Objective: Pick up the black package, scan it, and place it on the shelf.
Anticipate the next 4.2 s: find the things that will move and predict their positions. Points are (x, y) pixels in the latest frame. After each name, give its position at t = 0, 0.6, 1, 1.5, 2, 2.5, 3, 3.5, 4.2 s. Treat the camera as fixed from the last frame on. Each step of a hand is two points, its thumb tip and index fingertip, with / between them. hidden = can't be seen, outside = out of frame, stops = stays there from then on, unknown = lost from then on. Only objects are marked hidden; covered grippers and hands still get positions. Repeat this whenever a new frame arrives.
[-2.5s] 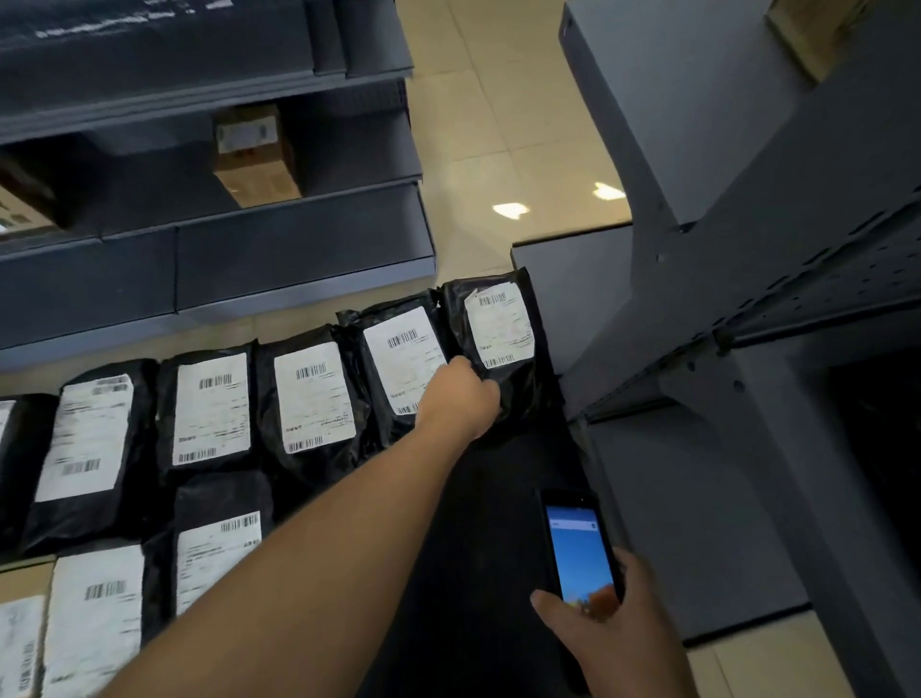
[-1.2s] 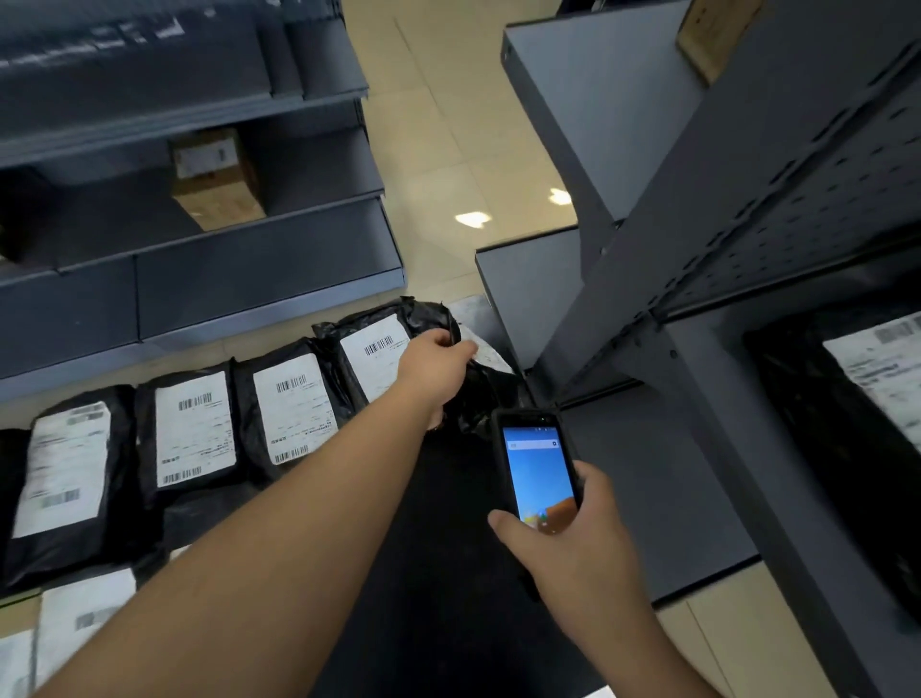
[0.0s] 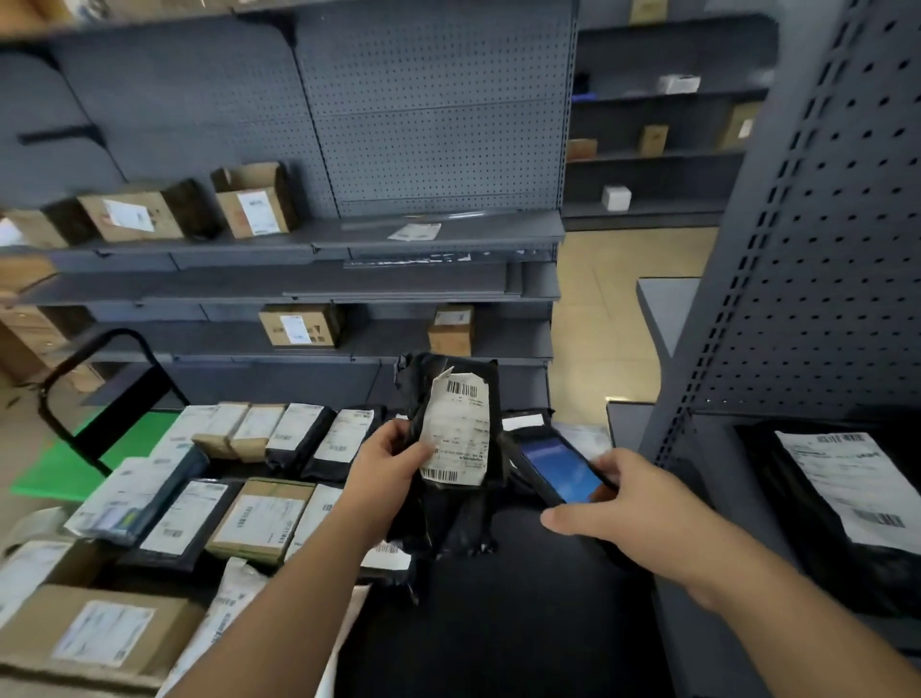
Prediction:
handheld barcode scanner: (558, 472) (493, 460) (485, 450) (686, 487) outside hidden hidden hidden hidden
black package with crumpled label: (453, 443) (424, 435) (424, 433) (535, 439) (875, 522) outside hidden hidden outside
left hand: (432, 447)/(426, 446) (390, 440)/(383, 440) (388, 437)/(382, 440) (501, 427)/(508, 418) (869, 510)/(884, 497) outside unknown
right hand: (539, 514)/(584, 476) (468, 490)/(519, 454) (455, 482)/(510, 445) (632, 495)/(736, 475) outside unknown

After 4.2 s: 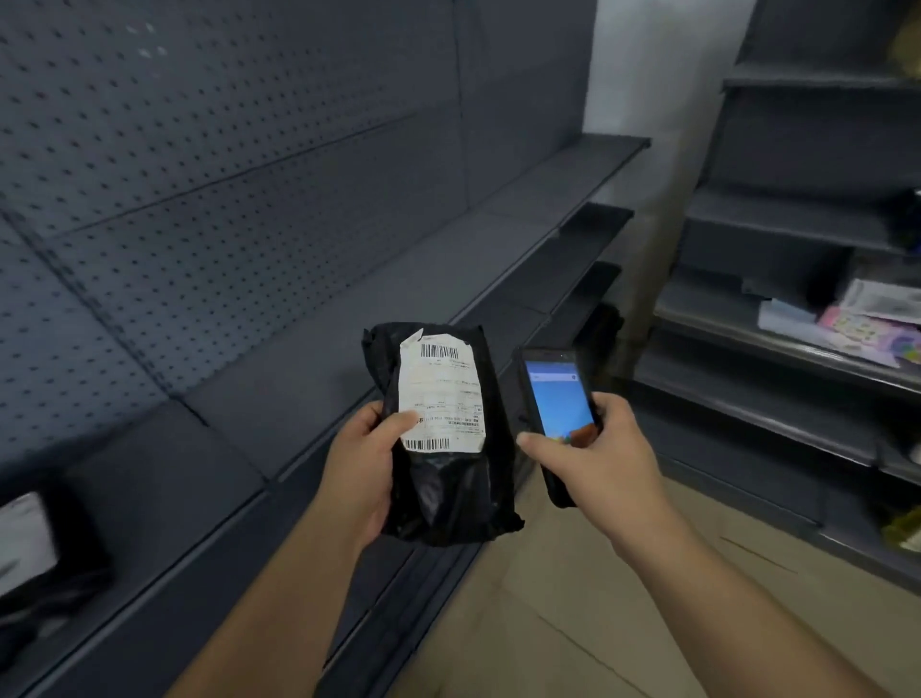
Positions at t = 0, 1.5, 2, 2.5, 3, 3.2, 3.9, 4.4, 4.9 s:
handheld barcode scanner: (558, 407) (250, 360) (247, 371) (98, 464) outside outside hidden hidden hidden
black package with crumpled label: (445, 427) (172, 467) (154, 457) (154, 457) (154, 457) hidden hidden hidden hidden
left hand: (416, 421)/(421, 413) (111, 464)/(84, 477) (128, 450)/(75, 450) outside outside unknown
right hand: (524, 430)/(584, 389) (230, 386)/(257, 344) (233, 400)/(249, 361) (89, 505)/(103, 442) outside outside unknown

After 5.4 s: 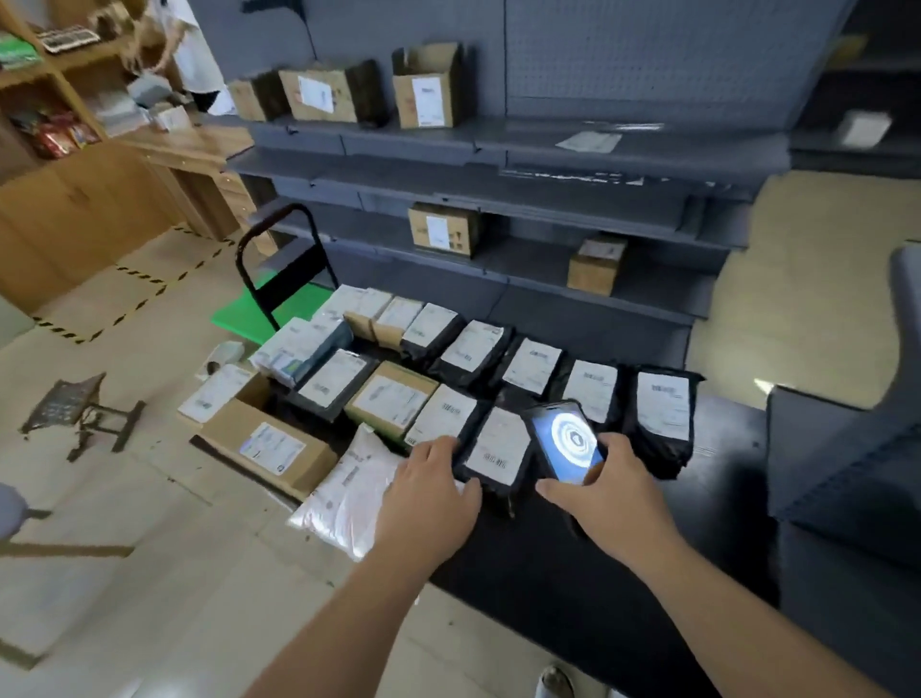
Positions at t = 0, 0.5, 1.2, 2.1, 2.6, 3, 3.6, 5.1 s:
handheld barcode scanner: (568, 446) (679, 424) (693, 435) (701, 441) (728, 443) (720, 428) (641, 405) (631, 385)
black package with white label: (663, 414) (663, 414) (663, 414) (659, 402) (674, 412) (643, 390) (564, 363) (554, 360)
left hand: (472, 475)/(453, 433) (577, 434)/(566, 406) (627, 404)/(616, 404) (645, 405)/(636, 411) (657, 405)/(652, 400) (622, 389)/(614, 390) (537, 367)/(530, 369) (523, 366)/(517, 371)
right hand: (540, 483)/(591, 448) (645, 439)/(698, 436) (660, 437)/(722, 446) (672, 442)/(727, 451) (694, 445)/(757, 454) (685, 437)/(745, 437) (604, 425)/(662, 414) (585, 406)/(656, 394)

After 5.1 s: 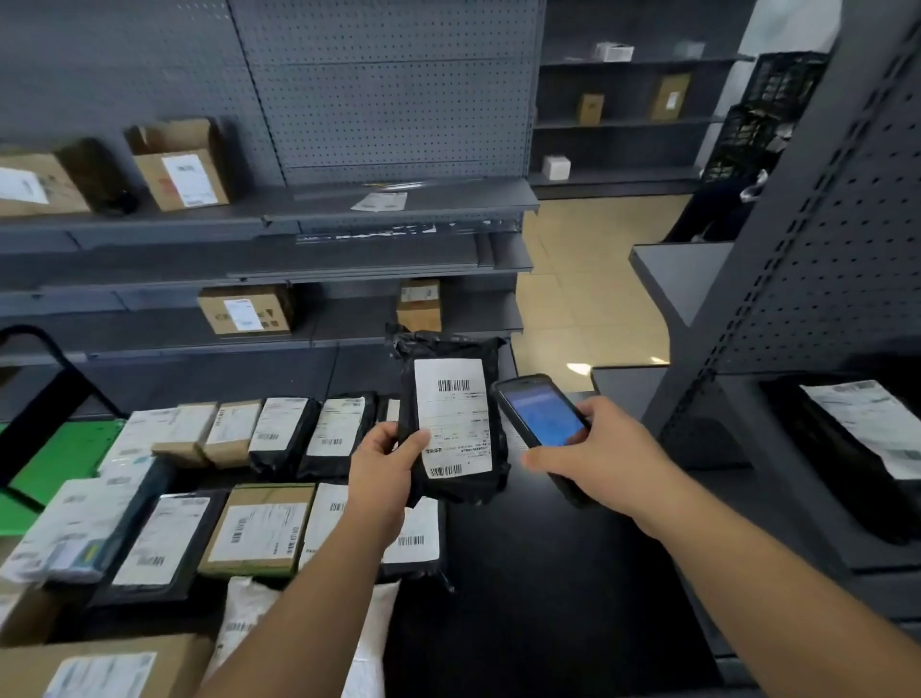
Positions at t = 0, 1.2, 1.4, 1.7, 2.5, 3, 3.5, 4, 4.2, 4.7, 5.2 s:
handheld barcode scanner: (545, 420) outside outside hidden hidden hidden outside outside outside outside outside
black package with white label: (452, 417) outside outside outside outside outside outside outside outside outside outside
left hand: (426, 435)/(420, 441) outside outside outside outside outside outside outside outside outside outside
right hand: (519, 456)/(563, 419) outside unknown

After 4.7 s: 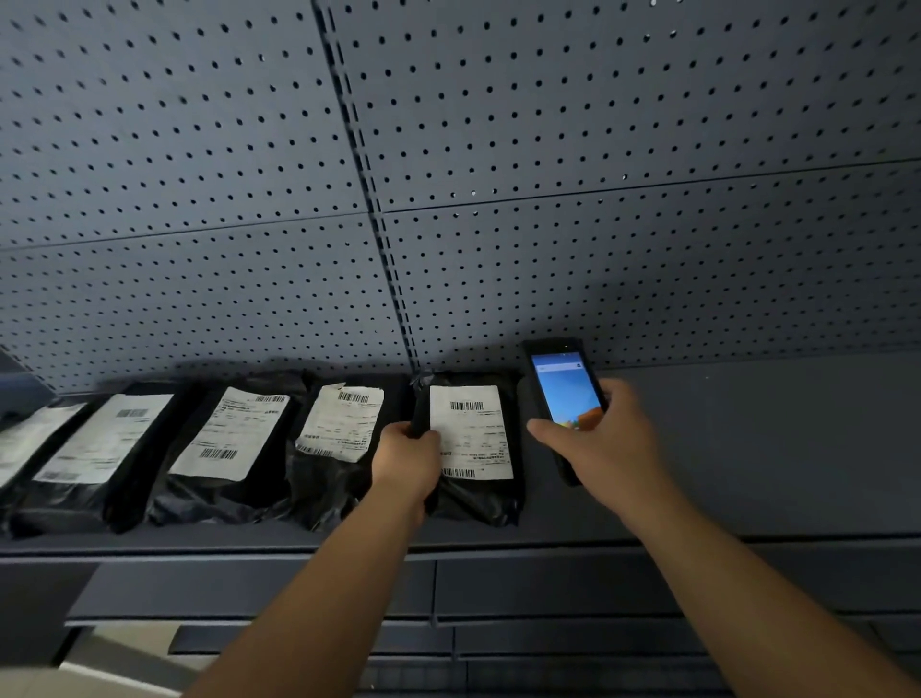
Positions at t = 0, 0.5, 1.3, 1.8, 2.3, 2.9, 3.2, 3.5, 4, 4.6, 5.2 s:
handheld barcode scanner: (566, 393) (516, 412) (18, 559) outside outside outside outside outside outside outside outside
left hand: (433, 428)/(423, 421) (390, 434)/(368, 408) outside outside outside outside outside outside outside outside outside
right hand: (532, 420)/(587, 383) (488, 444)/(534, 402) outside/(64, 533) outside outside outside outside outside outside outside outside

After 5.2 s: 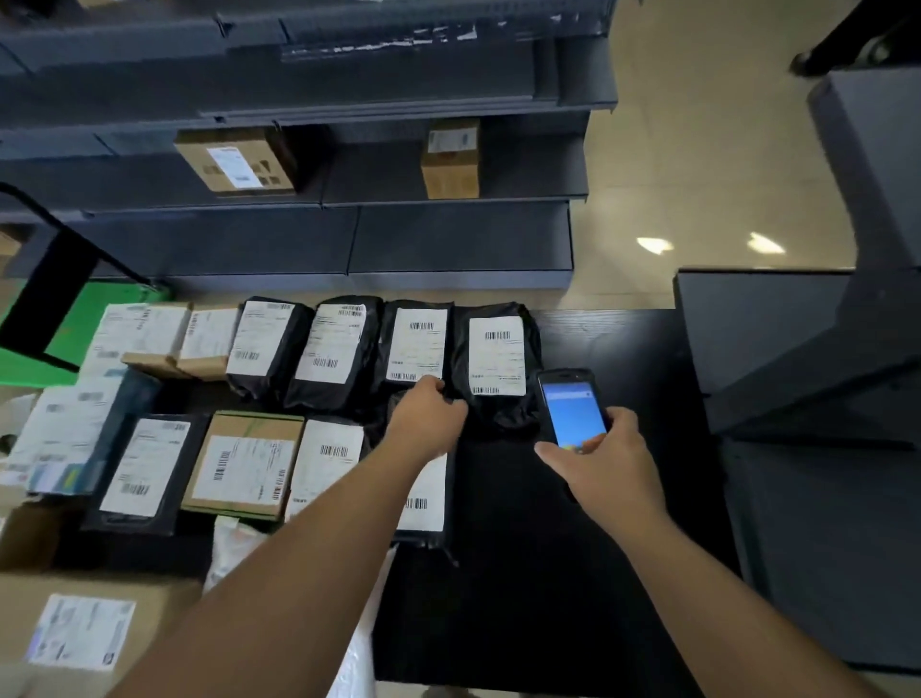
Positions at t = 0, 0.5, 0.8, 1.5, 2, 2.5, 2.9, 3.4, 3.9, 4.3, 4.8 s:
handheld barcode scanner: (573, 414) (579, 410) (577, 404) (576, 401) (583, 429) (610, 512) (619, 608) (482, 647) (447, 622) (734, 683) hidden
black package with white label: (497, 363) (497, 363) (498, 358) (512, 350) (491, 360) (461, 397) (449, 425) (381, 405) (377, 397) (519, 415) outside
left hand: (457, 398)/(441, 382) (477, 367)/(457, 358) (482, 359)/(457, 356) (503, 350)/(497, 349) (469, 364)/(464, 362) (425, 407)/(415, 404) (407, 431)/(397, 430) (345, 412)/(329, 421) (341, 408)/(323, 418) (468, 422)/(457, 419) outside
right hand: (541, 444)/(600, 415) (551, 431)/(599, 411) (550, 422)/(598, 406) (543, 418)/(601, 402) (539, 460)/(614, 424) (561, 592)/(642, 491) outside/(655, 588) outside/(535, 638) outside/(502, 604) outside/(801, 629) unknown

